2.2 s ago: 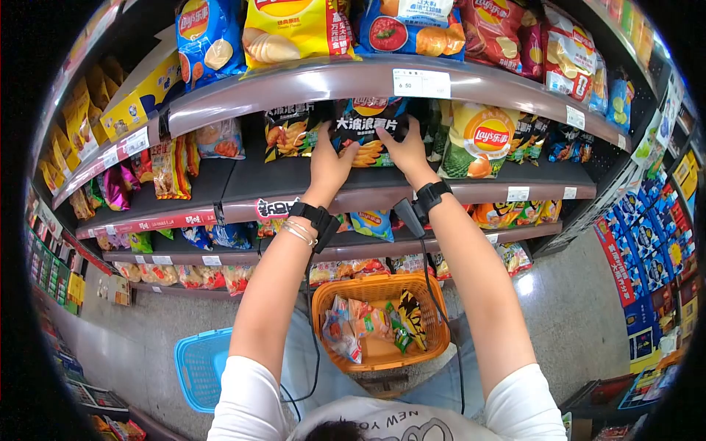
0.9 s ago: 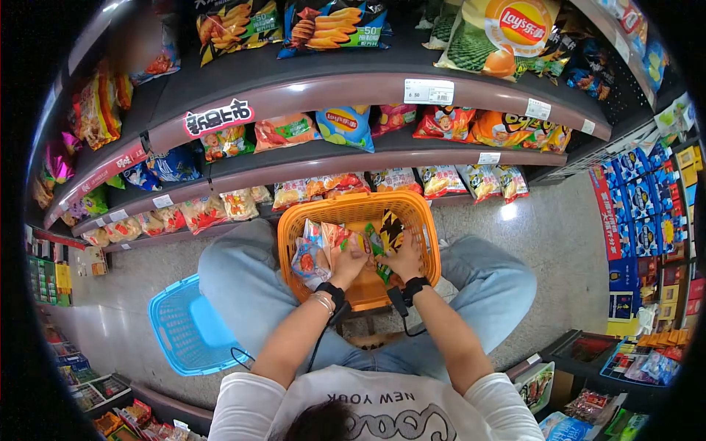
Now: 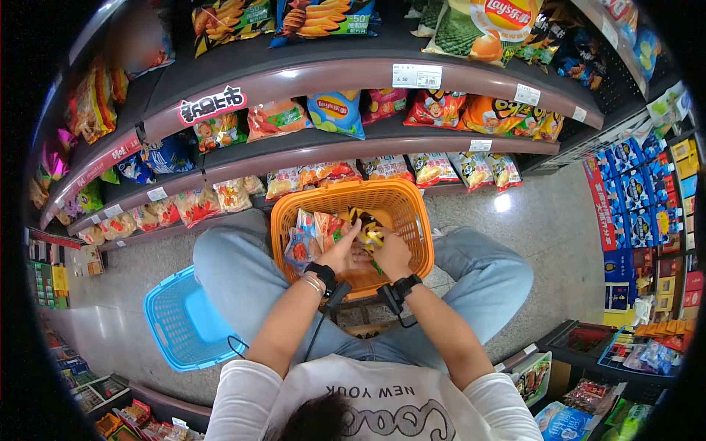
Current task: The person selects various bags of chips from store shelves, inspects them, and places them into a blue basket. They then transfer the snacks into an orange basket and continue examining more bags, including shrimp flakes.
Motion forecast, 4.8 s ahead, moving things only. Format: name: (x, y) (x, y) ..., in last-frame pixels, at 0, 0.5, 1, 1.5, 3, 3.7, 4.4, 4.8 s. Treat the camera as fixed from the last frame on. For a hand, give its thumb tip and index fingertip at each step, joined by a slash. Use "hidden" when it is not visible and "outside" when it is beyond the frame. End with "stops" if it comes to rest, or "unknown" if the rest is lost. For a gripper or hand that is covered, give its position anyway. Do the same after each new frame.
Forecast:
black and yellow Lay's wavy chips bag: (367, 232) (347, 231) (373, 236) (365, 235) (173, 32) (200, 18) (209, 35) (209, 35)
left hand: (360, 221)/(363, 233) (346, 242)/(353, 239) (357, 252)/(354, 226) (357, 248)/(351, 226) (182, 58)/(153, 54) (207, 50)/(176, 39) (306, 216)/(295, 209) (311, 241)/(296, 236)
right hand: (377, 247)/(379, 233) (355, 253)/(368, 225) (386, 235)/(386, 218) (376, 238)/(383, 219) (213, 53)/outside (230, 43)/outside (320, 213)/(325, 202) (330, 260)/(336, 261)

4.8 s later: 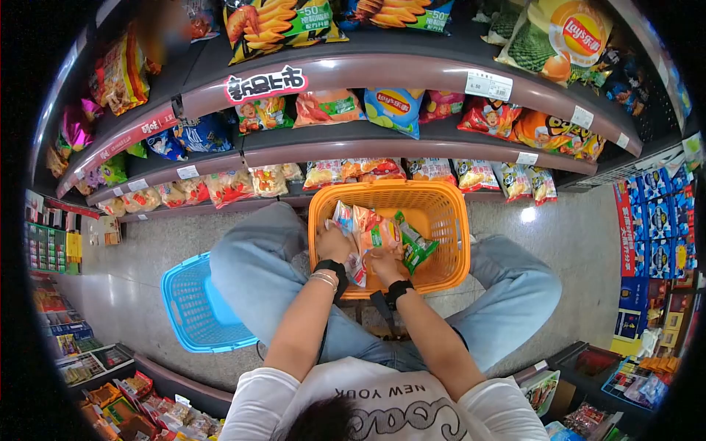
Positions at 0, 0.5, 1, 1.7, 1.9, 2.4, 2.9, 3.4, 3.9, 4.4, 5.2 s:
white Oishi shrimp flakes bag: (349, 239) (352, 248) (361, 260) (429, 287) (446, 265) (449, 286) (411, 264) (407, 249) (411, 256) (415, 270) (420, 298)
left hand: (349, 236)/(334, 229) (343, 238)/(336, 232) (354, 251)/(350, 237) (383, 252)/(371, 230) (384, 256)/(373, 238) (377, 221)/(363, 190) (388, 245)/(381, 209) (389, 234)/(383, 208) (391, 238)/(381, 209) (392, 243)/(384, 210) (386, 248)/(384, 225)
right hand: (365, 257)/(370, 258) (357, 263)/(359, 265) (365, 254)/(355, 276) (428, 217)/(398, 208) (427, 219)/(424, 200) (418, 242)/(426, 207) (410, 233)/(411, 216) (401, 239)/(410, 213) (399, 244)/(410, 217) (406, 240)/(412, 221) (404, 252)/(412, 229)

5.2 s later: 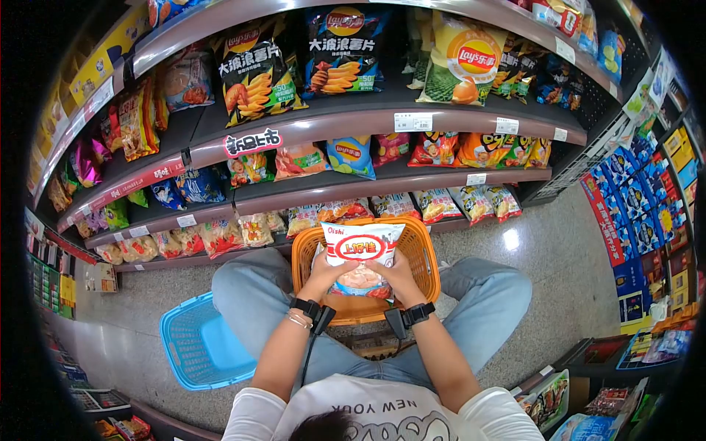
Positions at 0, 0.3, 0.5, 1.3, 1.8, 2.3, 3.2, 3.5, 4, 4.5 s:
white Oishi shrimp flakes bag: (361, 258) (361, 259) (362, 259) (371, 259) (233, 194) (170, 118) (173, 92) (173, 95) (176, 93) (178, 92)
left hand: (355, 264)/(352, 248) (355, 264)/(351, 249) (356, 265)/(352, 249) (366, 266)/(359, 244) (229, 213)/(207, 191) (157, 122)/(152, 121) (170, 102)/(150, 89) (171, 112)/(147, 98) (220, 158)/(206, 144) (341, 247)/(336, 240)
right hand: (368, 263)/(374, 246) (369, 263)/(374, 247) (369, 264)/(373, 247) (376, 263)/(381, 248) (239, 209)/(253, 170) (172, 130)/(190, 93) (175, 94)/(190, 66) (179, 95)/(194, 64) (222, 164)/(220, 153) (393, 252)/(394, 248)

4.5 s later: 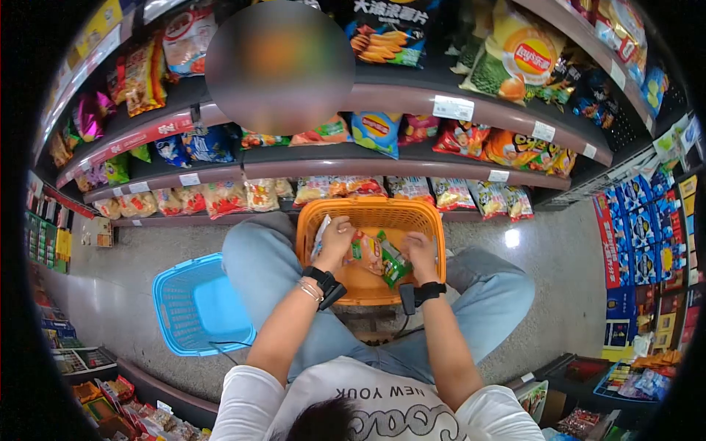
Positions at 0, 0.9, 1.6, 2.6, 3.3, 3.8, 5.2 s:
white Oishi shrimp flakes bag: (323, 235) (329, 233) (337, 232) (354, 226) (372, 234) (353, 257) (358, 264)
left hand: (353, 226)/(348, 217) (324, 247)/(314, 247) (332, 245)/(326, 247) (330, 244)/(330, 244) (351, 262)/(350, 258) (347, 249)/(343, 241) (358, 258)/(353, 247)
right hand: (405, 238)/(406, 234) (398, 259)/(399, 257) (393, 260)/(394, 259) (379, 241)/(359, 250) (388, 241)/(389, 228) (365, 266)/(370, 243) (365, 265)/(368, 250)

